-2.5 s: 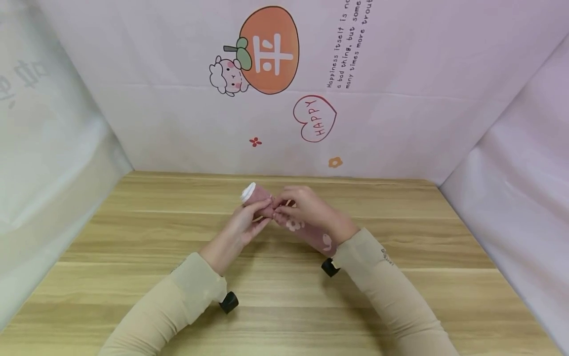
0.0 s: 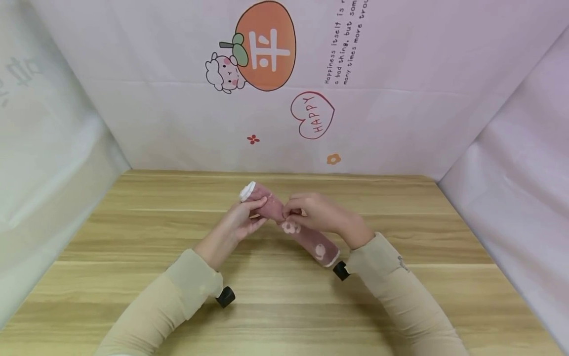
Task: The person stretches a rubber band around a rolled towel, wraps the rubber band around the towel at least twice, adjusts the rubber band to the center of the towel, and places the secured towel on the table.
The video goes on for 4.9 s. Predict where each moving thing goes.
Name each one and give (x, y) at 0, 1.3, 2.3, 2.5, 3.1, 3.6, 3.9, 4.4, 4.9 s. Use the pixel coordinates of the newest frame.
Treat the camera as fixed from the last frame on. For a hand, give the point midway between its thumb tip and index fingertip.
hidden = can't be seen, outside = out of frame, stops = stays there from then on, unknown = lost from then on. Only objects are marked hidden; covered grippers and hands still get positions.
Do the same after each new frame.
rolled pink towel: (290, 223) (290, 216) (288, 208) (289, 210) (288, 219) (292, 222) (292, 224) (289, 222) (287, 222)
thin rubber band: (284, 218) (284, 214) (279, 207) (277, 209) (280, 213) (284, 214) (284, 215) (286, 217) (289, 221)
left hand: (272, 198) (274, 197) (276, 197) (276, 199) (279, 201) (282, 203) (285, 205) (280, 202) (276, 201)
right hand: (293, 219) (295, 211) (286, 210) (286, 214) (288, 211) (291, 215) (295, 219) (299, 222) (305, 226)

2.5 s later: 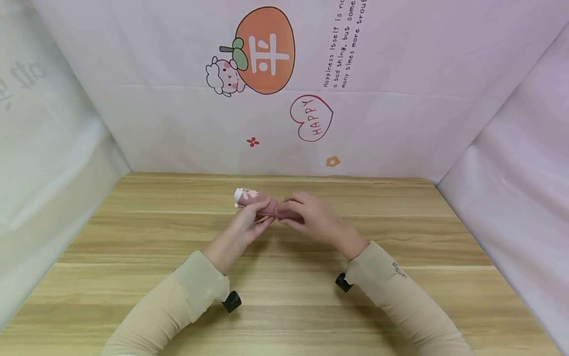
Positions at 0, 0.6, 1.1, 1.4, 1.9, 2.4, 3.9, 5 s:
rolled pink towel: (288, 212) (287, 221) (291, 224) (291, 226) (288, 223) (286, 224) (285, 216) (284, 212)
thin rubber band: (276, 211) (279, 215) (283, 216) (283, 217) (285, 218) (288, 223) (285, 215) (282, 211)
right hand: (285, 215) (287, 213) (290, 216) (294, 220) (297, 223) (304, 227) (297, 213) (286, 214)

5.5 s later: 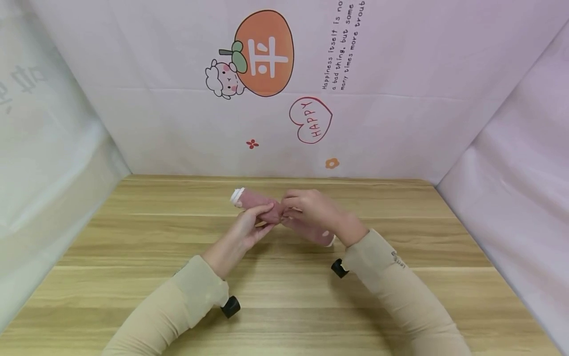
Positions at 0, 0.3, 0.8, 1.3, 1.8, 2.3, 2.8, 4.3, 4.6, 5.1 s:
right hand: (287, 214) (286, 217) (294, 219) (299, 225) (297, 217) (297, 214) (293, 213) (289, 214) (294, 220) (302, 221)

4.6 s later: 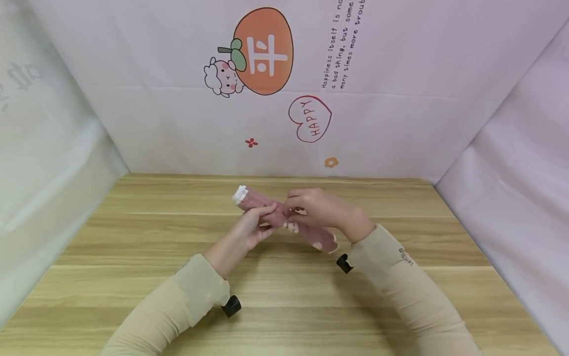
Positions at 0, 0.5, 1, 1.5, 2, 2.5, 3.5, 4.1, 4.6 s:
rolled pink towel: (284, 218) (283, 217) (285, 220) (282, 215) (283, 211) (285, 211) (282, 224) (280, 232) (279, 236)
thin rubber band: (287, 216) (289, 216) (287, 219) (287, 215) (286, 211) (288, 210) (284, 224) (280, 233) (278, 236)
left hand: (282, 205) (280, 205) (280, 208) (273, 203) (263, 196) (258, 200) (252, 217) (248, 225) (247, 230)
right hand: (293, 219) (301, 220) (295, 221) (298, 217) (310, 216) (316, 215) (321, 225) (322, 233) (323, 233)

